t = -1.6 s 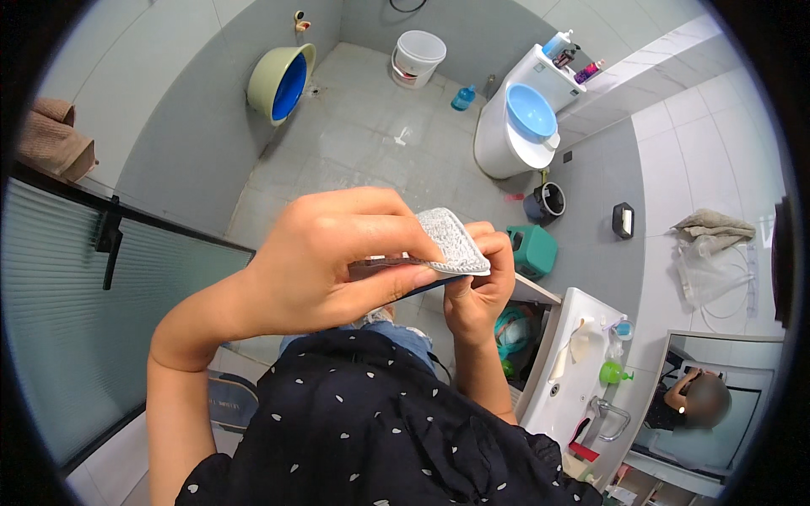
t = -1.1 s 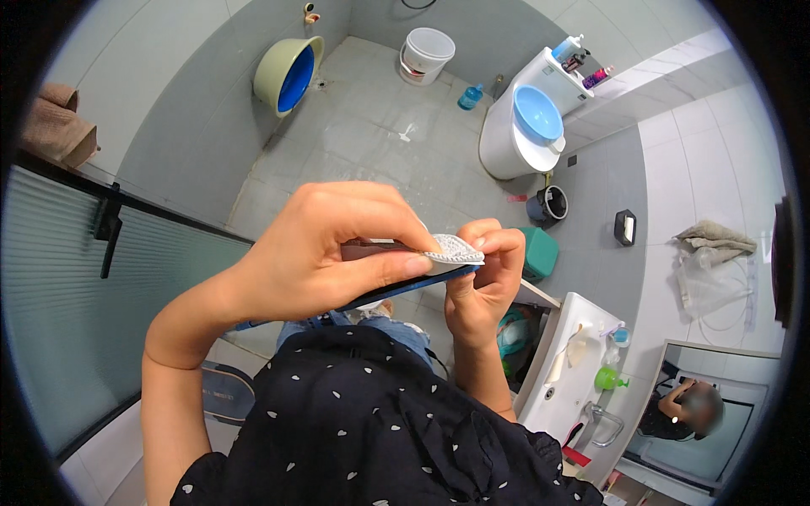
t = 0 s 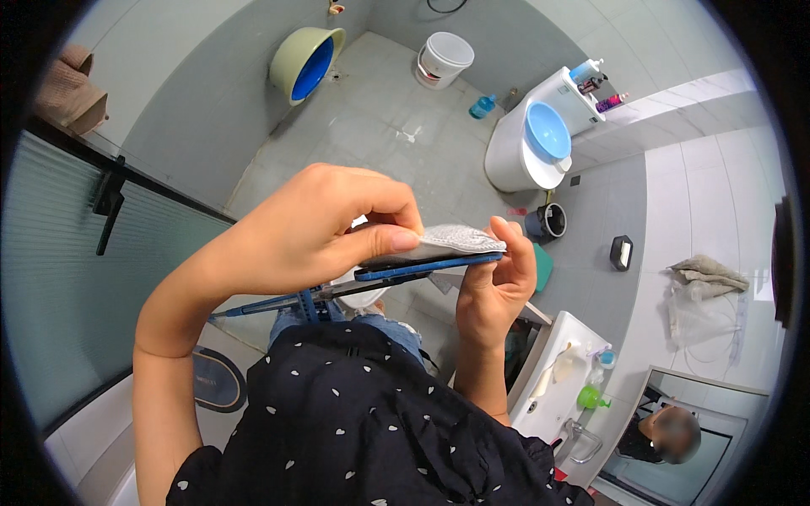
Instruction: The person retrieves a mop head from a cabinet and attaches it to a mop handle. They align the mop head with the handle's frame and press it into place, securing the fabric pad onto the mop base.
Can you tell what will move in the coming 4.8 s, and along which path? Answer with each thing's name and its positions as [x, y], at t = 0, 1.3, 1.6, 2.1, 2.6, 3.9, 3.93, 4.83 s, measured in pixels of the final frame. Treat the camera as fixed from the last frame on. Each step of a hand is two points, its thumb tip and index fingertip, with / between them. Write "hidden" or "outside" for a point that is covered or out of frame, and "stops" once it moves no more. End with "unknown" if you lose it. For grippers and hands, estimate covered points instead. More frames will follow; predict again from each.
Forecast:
gray microfiber mop pad: [453, 240] [433, 250] [431, 251] [458, 253] [458, 265] [438, 308] [440, 309] [394, 307]
blue flat mop with handle: [380, 276] [358, 287] [368, 288] [444, 273] [385, 303] [309, 303] [312, 303] [349, 313]
left hand: [410, 246]/[399, 236] [357, 265]/[358, 251] [343, 272]/[359, 262] [392, 297]/[414, 254] [431, 294]/[434, 272] [407, 207]/[401, 212] [407, 208]/[400, 214] [386, 201]/[385, 202]
right hand: [475, 261]/[490, 219] [491, 262]/[501, 222] [492, 261]/[501, 224] [488, 271]/[500, 226] [469, 291]/[498, 242] [522, 346]/[534, 326] [521, 349]/[533, 325] [479, 373]/[496, 311]

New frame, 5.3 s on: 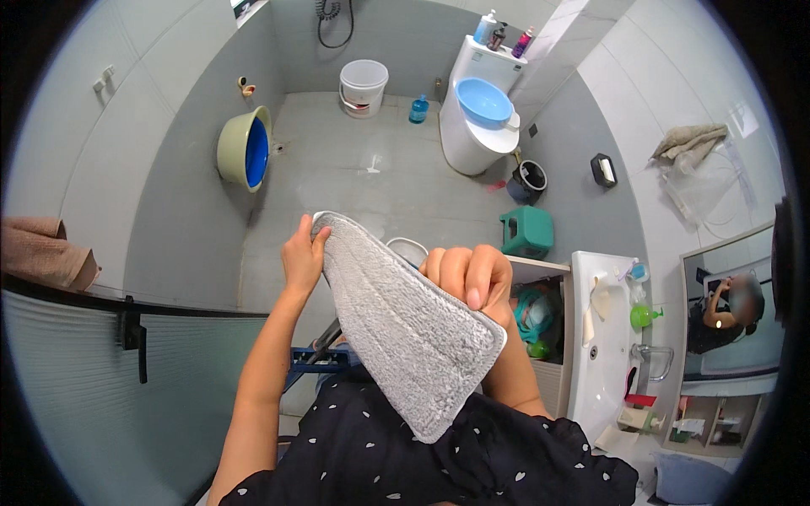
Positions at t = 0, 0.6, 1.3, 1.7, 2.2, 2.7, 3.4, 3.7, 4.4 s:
gray microfiber mop pad: [402, 323] [391, 330] [395, 338] [384, 345] [401, 340] [409, 341] [407, 276] [373, 237] [335, 254]
blue flat mop with handle: [327, 338] [337, 342] [347, 337] [371, 264] [339, 337] [346, 336] [345, 311] [351, 292] [315, 236]
left hand: [328, 231]/[314, 232] [338, 214]/[331, 208] [336, 230]/[341, 226] [274, 233]/[270, 228] [334, 224]/[337, 221] [332, 229]/[338, 225] [295, 213]/[287, 219] [291, 197]/[272, 212] [314, 272]/[301, 264]
right hand: [478, 337]/[477, 299] [476, 375]/[458, 336] [489, 387]/[475, 358] [503, 375]/[488, 360] [503, 382]/[486, 364] [516, 379]/[498, 361] [557, 265]/[480, 257] [485, 257]/[475, 256] [346, 257]/[332, 205]

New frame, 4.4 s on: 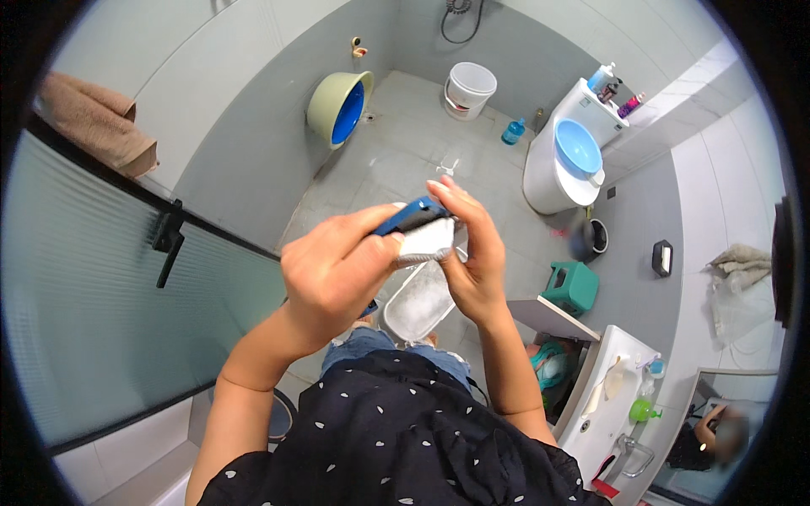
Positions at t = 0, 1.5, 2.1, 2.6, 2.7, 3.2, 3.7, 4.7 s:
gray microfiber mop pad: [424, 242] [436, 269] [434, 279] [443, 276] [441, 277] [438, 275] [439, 265] [438, 291]
blue flat mop with handle: [411, 216] [423, 251] [437, 245] [439, 248] [441, 241] [436, 237] [436, 234] [433, 263]
left hand: [399, 251]/[393, 239] [407, 284]/[411, 283] [411, 280]/[417, 255] [417, 282]/[424, 264] [416, 280]/[425, 265] [410, 278]/[407, 266] [414, 260]/[414, 251] [415, 285]/[412, 279]
right hand: [426, 247]/[437, 193] [449, 302]/[459, 279] [452, 294]/[461, 275] [466, 270]/[465, 263] [464, 268]/[461, 263] [455, 266]/[455, 250] [457, 260]/[458, 238] [450, 279]/[444, 266]

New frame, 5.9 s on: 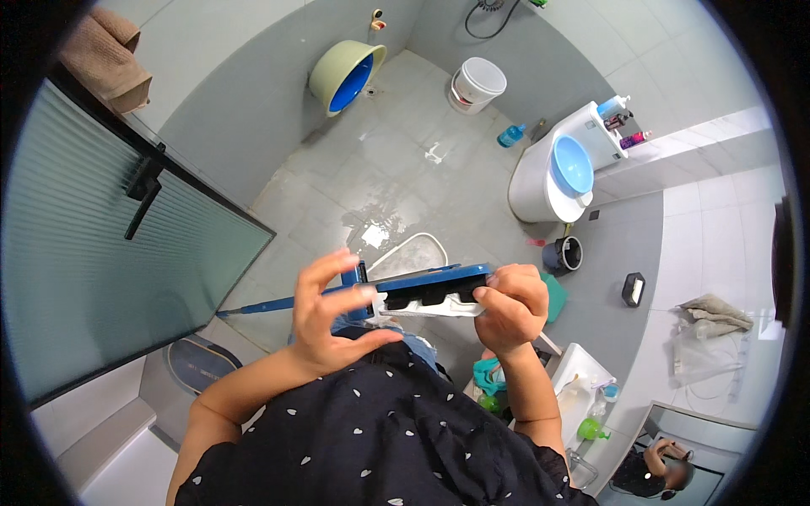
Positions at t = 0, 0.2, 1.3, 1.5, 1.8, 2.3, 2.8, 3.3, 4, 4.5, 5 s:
gray microfiber mop pad: [430, 307] [457, 304] [468, 338] [466, 344] [464, 336] [463, 332] [471, 323] [476, 318] [480, 331] [480, 330] [471, 313]
blue flat mop with handle: [411, 283] [431, 281] [461, 298] [470, 304] [475, 299] [476, 295] [477, 287] [480, 285] [485, 297] [491, 298] [483, 279]
left hand: [402, 338]/[376, 291] [439, 331]/[439, 330] [471, 309]/[438, 266] [477, 320]/[450, 290] [475, 319]/[445, 289] [476, 308]/[450, 284] [484, 304]/[459, 271] [485, 334]/[462, 269] [486, 317]/[468, 286] [496, 313]/[478, 286] [497, 291]/[473, 256]
right hand: [477, 288]/[479, 293] [489, 283]/[499, 289] [507, 327]/[517, 323] [507, 345]/[528, 325] [509, 331]/[530, 314] [510, 321]/[523, 323] [524, 323]/[526, 312] [528, 311]/[539, 301] [526, 303]/[534, 296] [515, 335]/[526, 319] [512, 311]/[519, 293]

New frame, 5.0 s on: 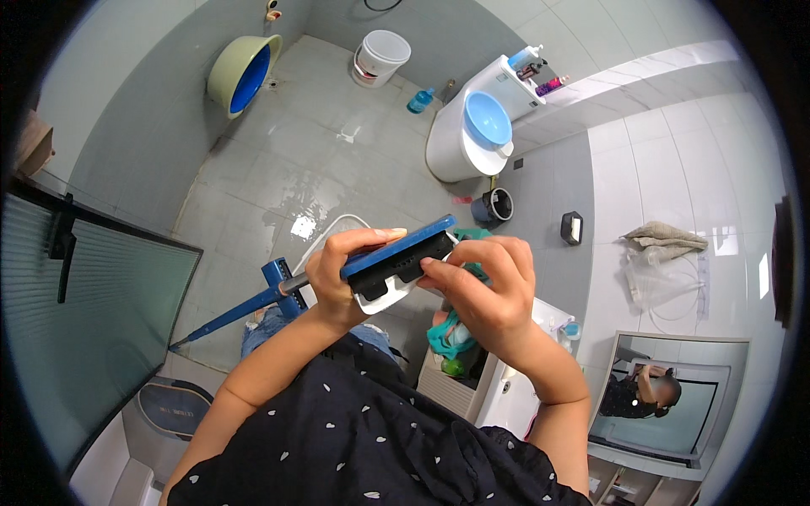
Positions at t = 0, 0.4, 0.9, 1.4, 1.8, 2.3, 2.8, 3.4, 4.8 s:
gray microfiber mop pad: [392, 293] [389, 285] [386, 280] [385, 268] [378, 254] [382, 258] [388, 257] [395, 255] [399, 270]
blue flat mop with handle: [397, 256] [393, 247] [391, 240] [390, 229] [381, 217] [384, 219] [389, 221] [395, 221] [404, 235]
left hand: [416, 264]/[380, 233] [413, 256]/[373, 222] [407, 251]/[372, 217] [406, 240]/[372, 208] [400, 230]/[360, 196] [390, 222]/[365, 198] [397, 223]/[374, 199] [401, 227]/[383, 202] [403, 236]/[391, 221]
right hand: [437, 282]/[438, 263] [429, 274]/[437, 261] [437, 278]/[428, 270] [420, 261]/[431, 247] [418, 250]/[415, 239] [417, 251]/[415, 248] [421, 251]/[419, 242] [424, 247]/[421, 238] [434, 258]/[432, 246]

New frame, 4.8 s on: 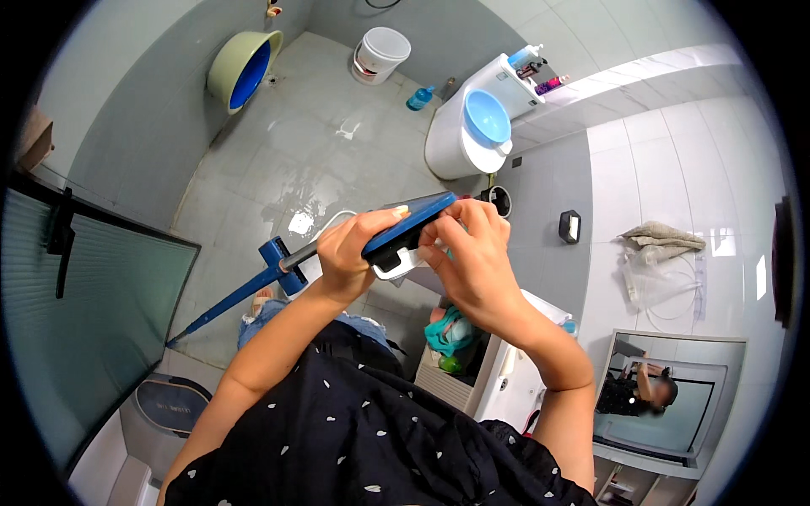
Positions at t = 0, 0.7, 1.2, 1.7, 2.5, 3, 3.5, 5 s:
gray microfiber mop pad: [400, 264] [399, 270] [401, 286] [391, 280] [397, 265] [420, 235] [419, 233] [388, 254]
blue flat mop with handle: [405, 230] [406, 237] [412, 249] [404, 240] [406, 233] [403, 219] stops
left hand: [404, 231]/[393, 216] [404, 238]/[396, 223] [415, 253]/[403, 236] [415, 247]/[400, 222] [412, 239]/[398, 215] [407, 230]/[393, 207] [405, 229]/[388, 206] [410, 223]/[397, 201]
right hand: [436, 253]/[434, 241] [435, 257]/[434, 247] [429, 278]/[424, 267] [410, 283]/[417, 265] [409, 275]/[410, 268] [400, 264]/[406, 250] [405, 261]/[400, 250] [407, 255]/[400, 249]

